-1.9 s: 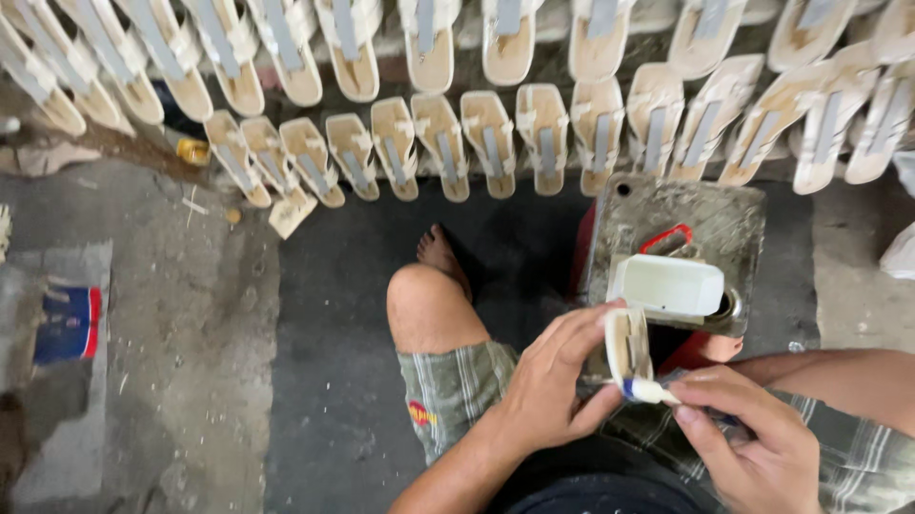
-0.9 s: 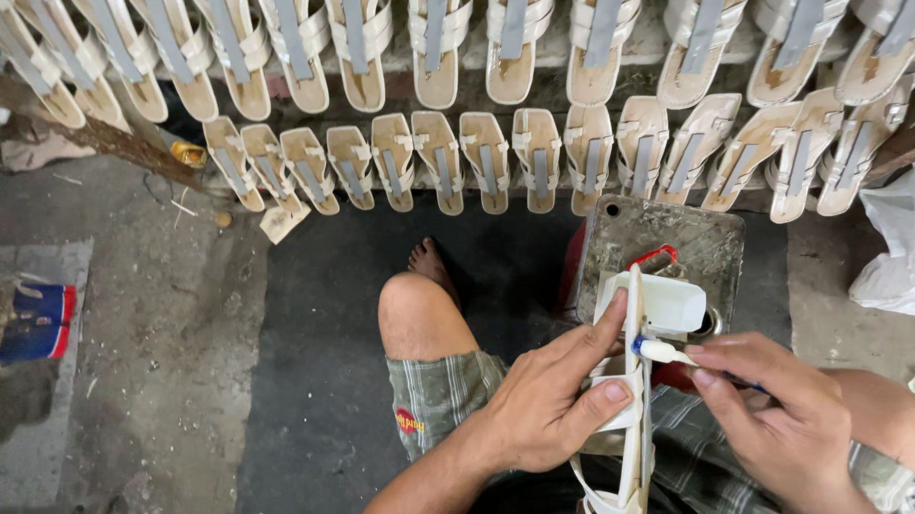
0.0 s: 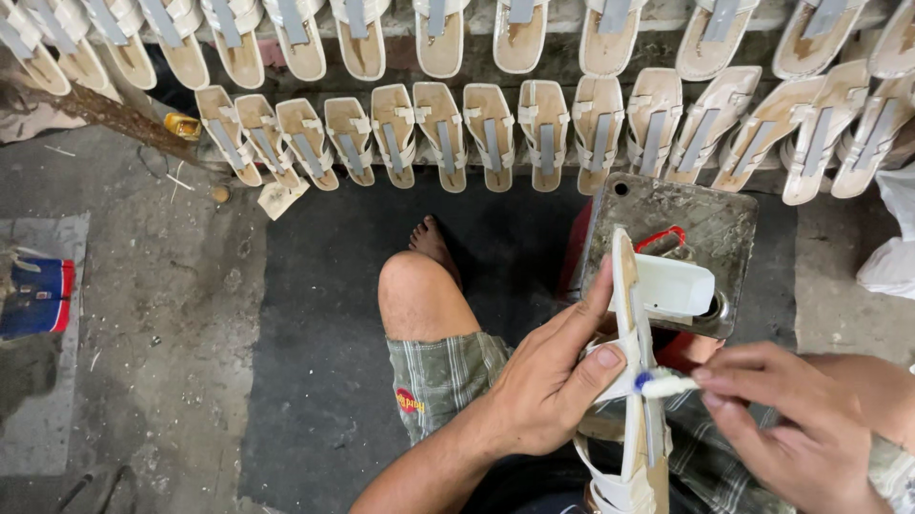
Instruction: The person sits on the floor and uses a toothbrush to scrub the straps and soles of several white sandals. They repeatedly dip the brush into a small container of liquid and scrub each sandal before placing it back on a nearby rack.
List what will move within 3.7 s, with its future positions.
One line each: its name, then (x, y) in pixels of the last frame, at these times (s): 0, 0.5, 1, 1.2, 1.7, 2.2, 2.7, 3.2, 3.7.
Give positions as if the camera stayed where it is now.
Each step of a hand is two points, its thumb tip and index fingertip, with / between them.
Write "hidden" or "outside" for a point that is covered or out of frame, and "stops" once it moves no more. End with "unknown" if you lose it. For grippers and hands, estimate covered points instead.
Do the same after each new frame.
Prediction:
white and blue toothbrush: (701, 383) (705, 399) (699, 400) (695, 424) (701, 431) (696, 452) (687, 427) (720, 320) (778, 300)
white strappy sandal: (633, 378) (633, 379) (629, 371) (628, 365) (631, 364) (621, 356) (624, 379) (615, 325) (631, 324)
left hand: (615, 353)/(605, 259) (607, 344)/(585, 250) (602, 336)/(569, 242) (598, 333)/(563, 245) (600, 335)/(569, 245) (587, 321)/(559, 236) (594, 327)/(575, 246) (575, 328)/(526, 254) (616, 377)/(516, 278)
right hand: (713, 387)/(714, 368) (720, 397)/(717, 374) (704, 411)/(708, 393) (697, 432)/(701, 414) (714, 436)/(720, 418) (708, 455)/(711, 438) (699, 445)/(693, 421) (732, 346)/(689, 326) (730, 341)/(739, 284)

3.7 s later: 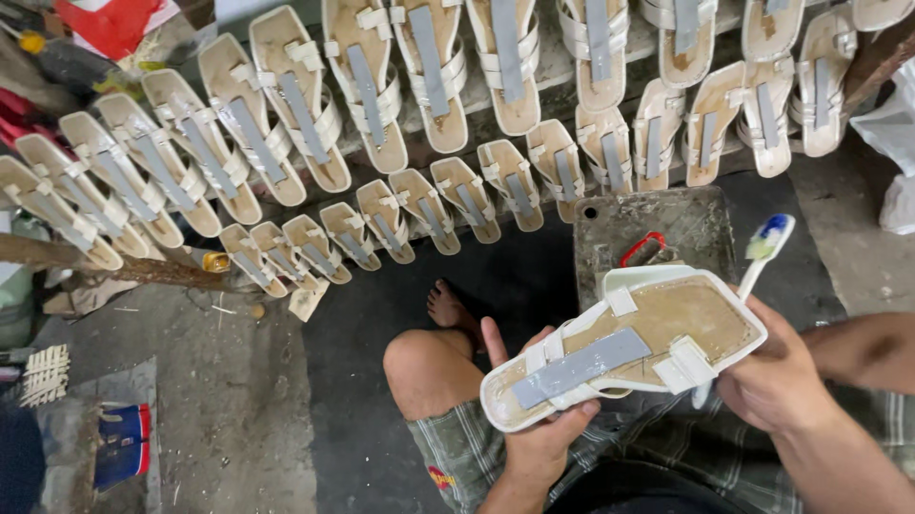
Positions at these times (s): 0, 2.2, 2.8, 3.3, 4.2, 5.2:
white and blue toothbrush: (741, 297) (789, 199) (683, 320) (680, 332) (685, 391) (674, 412)
white strappy sandal: (626, 347) outside hidden hidden hidden hidden
white strappy sandal: hidden hidden (586, 297) (565, 387) (576, 366) (599, 379)
right hand: (708, 347)/(703, 289) (730, 204)/(741, 228) (641, 354)/(670, 341) (680, 349)/(696, 329) (697, 407)/(688, 381) (681, 427)/(676, 404)

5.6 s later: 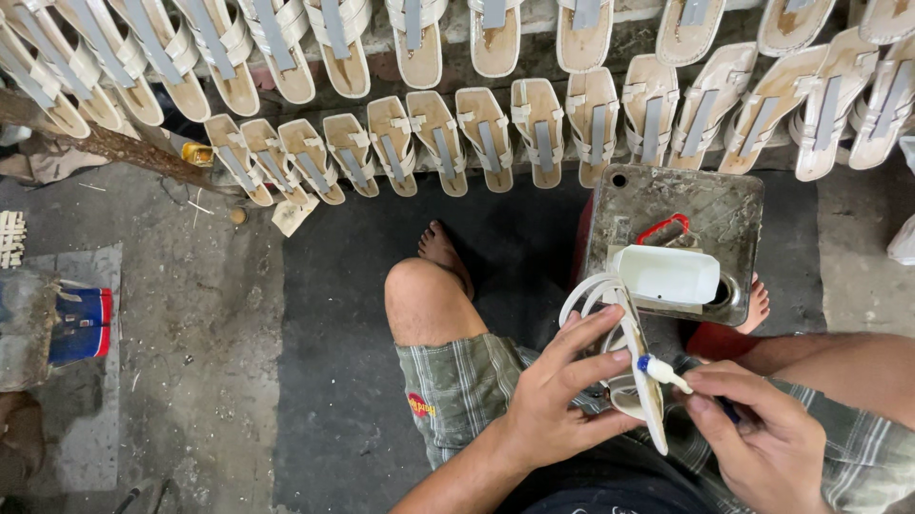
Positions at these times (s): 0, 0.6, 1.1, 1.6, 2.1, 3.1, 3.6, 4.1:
white and blue toothbrush: (692, 391) (694, 389) (706, 382) (713, 351) (715, 349) (711, 373) (691, 321) (735, 356)
white strappy sandal: (633, 360) (641, 378) (643, 362) (638, 385) (638, 382) (630, 375) (624, 368) (606, 264)
left hand: (641, 422)/(620, 353) (647, 441)/(619, 344) (646, 419)/(629, 313) (626, 368)/(640, 285) (618, 347)/(636, 281) (596, 321)/(612, 266) (563, 306)/(599, 262) (520, 277)/(561, 279)
right hand: (699, 403)/(697, 381) (702, 402)/(702, 379) (708, 392)/(711, 370) (720, 358)/(720, 340) (722, 357)/(727, 339) (730, 383)/(726, 355) (708, 340)/(712, 319) (667, 377)/(659, 345)

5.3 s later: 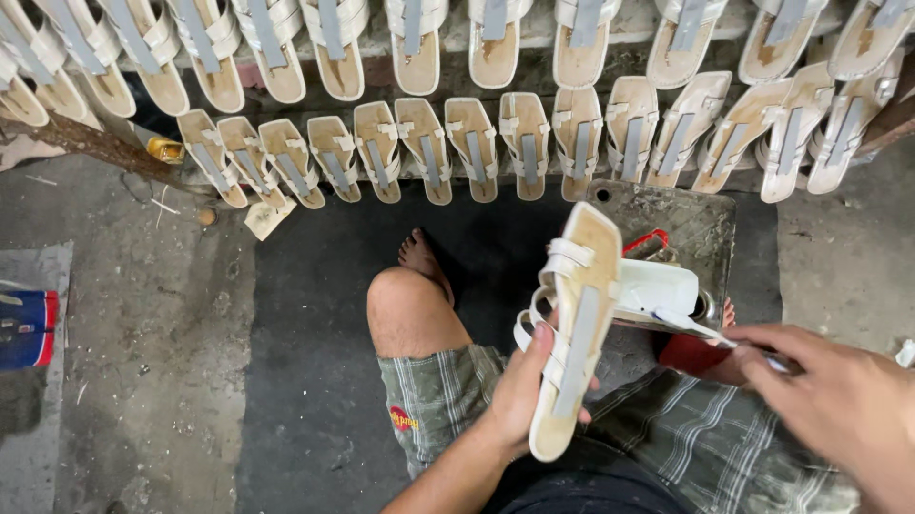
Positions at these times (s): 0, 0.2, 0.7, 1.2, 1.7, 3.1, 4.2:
white and blue toothbrush: (723, 340) (687, 356) (677, 356) (688, 373) (669, 390) (669, 417) (731, 326)
white strappy sandal: (575, 328) (602, 352) (608, 353) (608, 344) (606, 326) (578, 300) (594, 318)
left hand: (537, 327)/(571, 304) (570, 347)/(604, 322) (579, 361)/(609, 319) (580, 370)/(610, 313) (574, 362)/(598, 303) (539, 332)/(566, 277) (609, 350)/(577, 294)
right hand: (743, 360)/(740, 337) (695, 363)/(696, 339) (688, 361)/(689, 343) (694, 379)/(700, 361) (672, 399)/(680, 384) (670, 420)/(673, 405) (679, 332)/(697, 308)

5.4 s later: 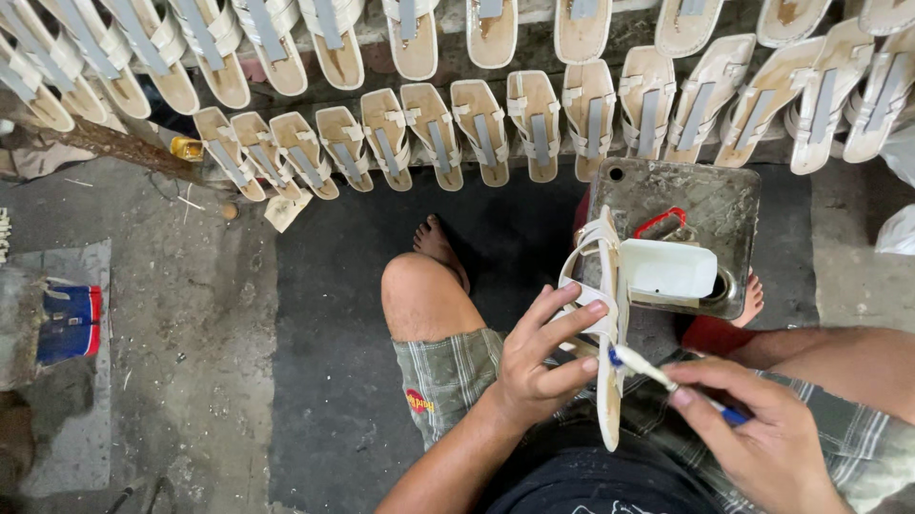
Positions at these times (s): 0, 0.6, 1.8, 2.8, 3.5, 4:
white and blue toothbrush: (675, 387) (667, 400) (706, 337) (712, 349) (717, 375) (723, 418)
white strappy sandal: (606, 326) (577, 323) (556, 386) (569, 388) (579, 374) (570, 366)
left hand: (604, 364)/(589, 359) (591, 346)/(582, 322) (625, 411)/(600, 270) (610, 404)/(588, 270) (608, 380)/(576, 258) (590, 359)/(553, 245)
right hand: (679, 404)/(670, 379) (670, 407)/(670, 385) (715, 352)/(709, 324) (726, 363)/(724, 341) (724, 381)/(725, 353) (736, 427)/(732, 403)

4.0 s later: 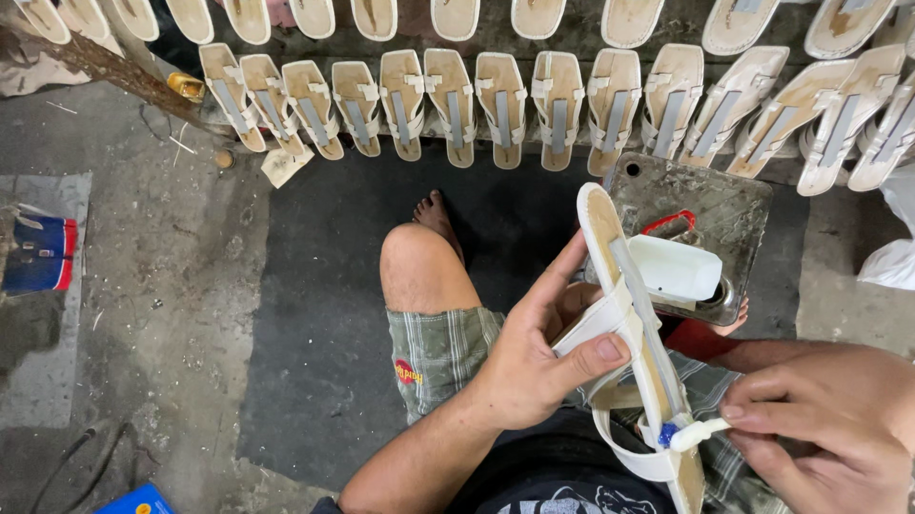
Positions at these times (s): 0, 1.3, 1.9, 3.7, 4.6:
white and blue toothbrush: (726, 423) (750, 295) (829, 225) hidden (682, 343)
white strappy sandal: (639, 350) (725, 314) (723, 267) outside hidden
left hand: (618, 349)/(585, 233) (653, 374)/(545, 261) (645, 326)/(637, 236) outside (506, 269)/(560, 219)
right hand: (736, 432)/(739, 408) (738, 303)/(737, 263) (745, 273)/(765, 224) (807, 213)/(804, 219) (648, 366)/(669, 363)

